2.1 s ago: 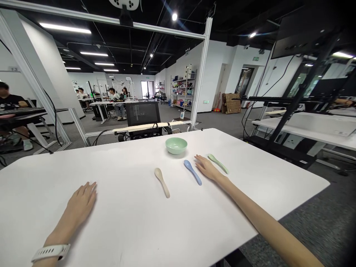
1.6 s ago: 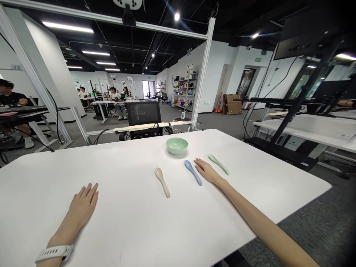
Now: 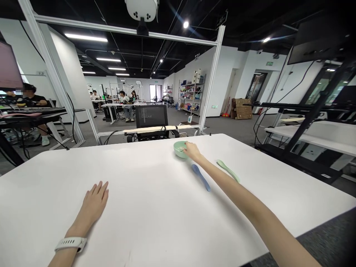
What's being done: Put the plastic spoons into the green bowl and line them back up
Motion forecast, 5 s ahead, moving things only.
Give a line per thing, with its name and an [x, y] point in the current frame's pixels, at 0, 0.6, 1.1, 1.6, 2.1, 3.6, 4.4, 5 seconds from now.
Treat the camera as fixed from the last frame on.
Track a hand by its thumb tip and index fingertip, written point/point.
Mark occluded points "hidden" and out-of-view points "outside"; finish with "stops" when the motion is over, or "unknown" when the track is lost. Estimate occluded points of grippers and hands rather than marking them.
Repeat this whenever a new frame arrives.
beige plastic spoon: [183, 148] [188, 152] [188, 152] [186, 151] hidden [165, 188] stops
blue plastic spoon: [201, 177] [201, 177] [201, 177] [201, 177] [201, 177] [224, 163] [199, 172] [216, 163]
green plastic spoon: [228, 171] [228, 171] [228, 171] [228, 171] [228, 171] [221, 166] [197, 174] [201, 176]
left hand: [105, 191]/[106, 183] [106, 191]/[106, 183] [105, 191]/[106, 183] [105, 191]/[106, 183] [105, 191]/[107, 184] [163, 182]/[165, 195] [163, 183]/[165, 196] [169, 189]/[165, 183]
right hand: [186, 149]/[184, 146] [203, 160]/[198, 156] [204, 169]/[200, 167] [188, 146]/[187, 146] [183, 149]/[183, 147] [224, 168]/[227, 167] [201, 176]/[205, 180] [217, 165]/[219, 166]

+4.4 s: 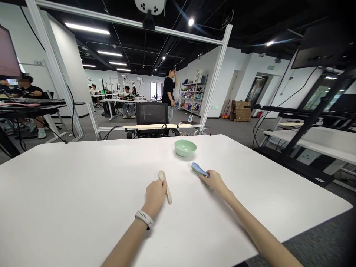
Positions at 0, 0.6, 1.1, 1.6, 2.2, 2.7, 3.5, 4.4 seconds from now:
blue plastic spoon: [200, 171] [217, 162] [224, 167] [224, 167] [224, 167] [224, 167] [224, 167] [228, 170]
left hand: [164, 180]/[165, 193] [169, 186]/[165, 181] [176, 197]/[169, 180] [174, 194]/[168, 177] [176, 194]/[169, 177] [177, 194]/[169, 177] [176, 194]/[170, 176] [101, 191]/[101, 179]
right hand: [201, 175]/[205, 179] [217, 165]/[219, 166] [225, 168]/[226, 171] [223, 166]/[226, 170] [223, 164]/[226, 170] [223, 165]/[227, 169] [224, 166]/[226, 168] [206, 170]/[202, 167]

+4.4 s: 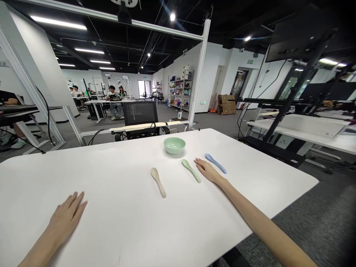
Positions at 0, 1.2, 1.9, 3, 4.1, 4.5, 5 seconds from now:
beige plastic spoon: [159, 182] [155, 177] [175, 147] [178, 148] [196, 160] [196, 164] [189, 169]
green plastic spoon: [191, 170] [191, 170] [191, 170] [191, 170] [191, 170] [187, 167] [163, 178]
left hand: [88, 201]/[87, 188] [84, 202]/[83, 194] [83, 203]/[84, 194] [83, 203]/[82, 195] [167, 181]/[168, 173] [199, 179]/[193, 168] [170, 189]/[169, 175]
right hand: [196, 165]/[192, 163] [156, 183]/[152, 175] [177, 144]/[177, 141] [188, 143]/[185, 142] [199, 161]/[196, 159] [197, 165]/[195, 162] [189, 171]/[191, 167]

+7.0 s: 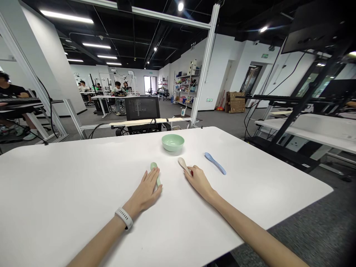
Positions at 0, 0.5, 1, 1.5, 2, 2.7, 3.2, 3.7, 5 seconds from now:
beige plastic spoon: [185, 168] [185, 168] [185, 168] [187, 170] [187, 170] [184, 165] [179, 139] [174, 145] [175, 145]
left hand: [161, 185]/[162, 169] [161, 185]/[162, 169] [162, 185]/[162, 169] [137, 181]/[136, 162] [93, 187]/[92, 178] stops
right hand: [186, 170]/[187, 177] [186, 170]/[187, 177] [186, 170]/[188, 177] [191, 163]/[189, 161] [190, 162]/[187, 158] [185, 169]/[183, 164] [182, 140]/[179, 137] [178, 138]/[177, 136] [176, 140]/[176, 140]

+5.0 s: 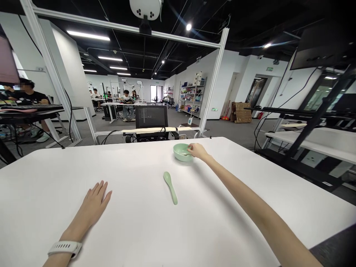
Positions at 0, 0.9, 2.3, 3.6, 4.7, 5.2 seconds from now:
beige plastic spoon: [186, 154] [198, 176] [200, 180] stops
blue plastic spoon: [233, 174] [233, 174] [159, 188] [174, 185] stops
green plastic spoon: [171, 188] [171, 188] [169, 182] [225, 171] stops
left hand: [108, 193]/[106, 183] [108, 192]/[106, 183] [164, 176]/[156, 192] [169, 178]/[169, 185] stops
right hand: [188, 149]/[187, 149] [200, 178]/[198, 173] [171, 187]/[166, 178] [227, 175]/[223, 171] stops

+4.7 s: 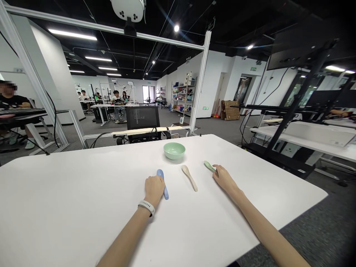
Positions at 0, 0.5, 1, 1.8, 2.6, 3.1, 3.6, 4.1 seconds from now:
beige plastic spoon: [190, 177] [190, 177] [190, 177] [190, 177] [190, 173] [177, 150] [178, 153] [178, 153]
left hand: [159, 176]/[159, 183] [159, 175]/[159, 183] [119, 179]/[119, 182] [90, 198]/[90, 190] stops
right hand: [216, 172]/[211, 167] [214, 172]/[212, 166] [208, 169]/[205, 163] [193, 169]/[189, 166] [191, 174]/[189, 169] [181, 150]/[179, 145] [185, 149]/[183, 146] [192, 174]/[189, 170]

